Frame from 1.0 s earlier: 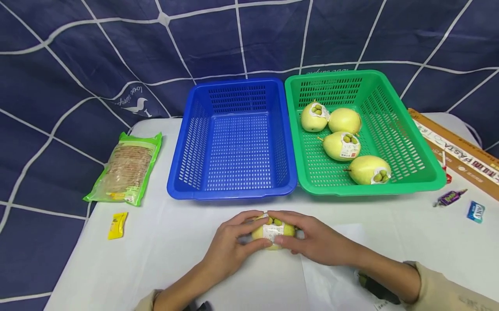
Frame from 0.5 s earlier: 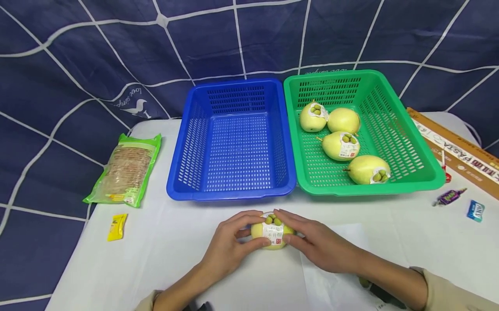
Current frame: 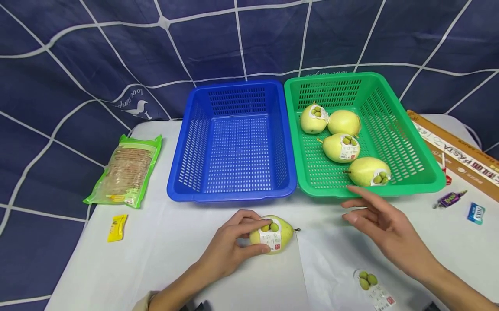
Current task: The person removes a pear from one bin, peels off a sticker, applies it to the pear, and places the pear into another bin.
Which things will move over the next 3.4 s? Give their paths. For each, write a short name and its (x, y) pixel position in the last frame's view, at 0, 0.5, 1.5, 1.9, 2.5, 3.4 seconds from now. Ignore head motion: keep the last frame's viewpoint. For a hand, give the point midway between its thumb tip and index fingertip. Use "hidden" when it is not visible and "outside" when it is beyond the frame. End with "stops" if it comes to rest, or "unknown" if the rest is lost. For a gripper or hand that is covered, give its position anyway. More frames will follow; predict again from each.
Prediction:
yellow pear with a white sticker: (272, 234) (276, 236) (325, 170) (337, 166) (337, 171) (328, 168)
left hand: (267, 239) (275, 244) (331, 169) (346, 158) (344, 172) (340, 164)
right hand: (349, 203) (403, 181) (398, 186) stops

